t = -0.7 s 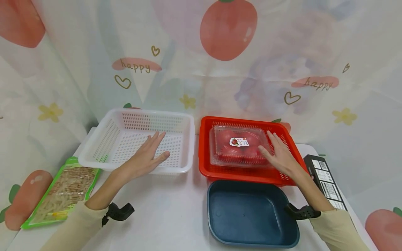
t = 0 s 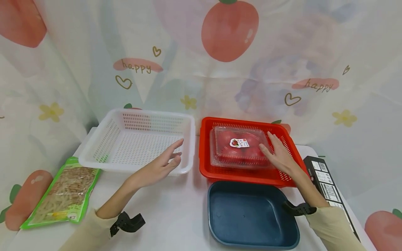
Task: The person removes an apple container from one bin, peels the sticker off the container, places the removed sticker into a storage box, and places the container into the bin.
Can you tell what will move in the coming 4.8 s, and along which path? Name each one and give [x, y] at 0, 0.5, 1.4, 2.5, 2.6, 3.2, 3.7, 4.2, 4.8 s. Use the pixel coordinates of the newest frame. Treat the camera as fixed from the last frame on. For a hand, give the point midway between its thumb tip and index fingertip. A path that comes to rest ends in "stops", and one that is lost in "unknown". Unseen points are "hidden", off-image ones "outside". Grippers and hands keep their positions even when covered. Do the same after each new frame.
left hand: [191, 149] [210, 155] [218, 156] unknown

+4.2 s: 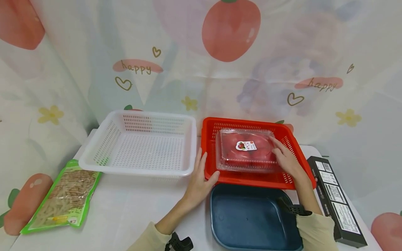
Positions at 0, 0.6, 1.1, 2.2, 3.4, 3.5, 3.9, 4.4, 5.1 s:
clear plastic container of apples: [247, 150] [248, 149] [247, 149] [246, 147] [256, 144] [256, 144] [260, 145] [264, 148] [269, 155]
white fruit label sticker: [246, 146] [247, 145] [245, 144] [243, 142] [253, 139] [254, 139] [258, 138] [261, 141] [267, 147]
right hand: [277, 143] [279, 141] [279, 141] [277, 139] [287, 139] [288, 140] [292, 140] [296, 142] [306, 151]

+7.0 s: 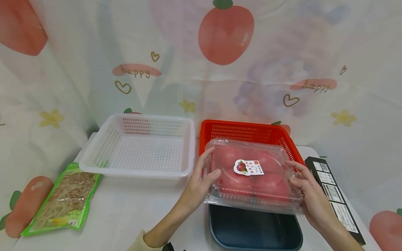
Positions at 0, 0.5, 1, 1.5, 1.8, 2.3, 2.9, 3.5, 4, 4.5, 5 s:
clear plastic container of apples: [252, 174] [233, 167] [227, 164] [227, 166] [227, 168] [228, 169] [226, 171] [223, 171] [218, 173] [200, 182] [177, 189]
white fruit label sticker: [249, 167] [228, 159] [221, 157] [222, 159] [221, 161] [222, 162] [221, 164] [219, 164] [213, 166] [196, 176] [173, 183]
left hand: [224, 159] [210, 154] [203, 151] [201, 152] [197, 154] [195, 159] [191, 164] [188, 164] [182, 166] [165, 174] [140, 183]
right hand: [294, 167] [273, 159] [269, 157] [270, 160] [270, 162] [271, 165] [270, 167] [268, 170] [263, 173] [244, 181] [224, 188]

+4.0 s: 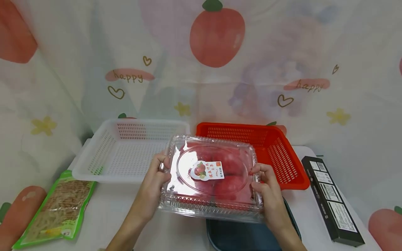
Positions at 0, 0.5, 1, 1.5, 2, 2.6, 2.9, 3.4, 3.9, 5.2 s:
clear plastic container of apples: [212, 177] [194, 186] [170, 195] [158, 201] [156, 202] [145, 207] [138, 212] [132, 214] [130, 220] [134, 221]
white fruit label sticker: [207, 170] [190, 180] [166, 188] [154, 195] [151, 195] [141, 201] [134, 208] [128, 210] [126, 218] [129, 217]
left hand: [176, 170] [158, 180] [132, 190] [121, 198] [119, 194] [109, 196] [104, 202] [102, 202] [105, 206] [113, 204]
right hand: [258, 176] [239, 184] [219, 192] [206, 197] [203, 190] [194, 197] [187, 204] [180, 208] [177, 213] [175, 215]

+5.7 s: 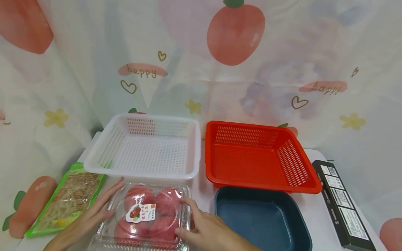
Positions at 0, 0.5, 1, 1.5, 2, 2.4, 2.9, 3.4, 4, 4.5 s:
left hand: [126, 195] [127, 182] [131, 181] [132, 181] [132, 181] [132, 181] [131, 182] [135, 183] stops
right hand: [184, 215] [182, 218] [183, 219] [183, 216] [174, 214] [158, 215] [146, 217] [141, 220] [141, 219] [135, 216]

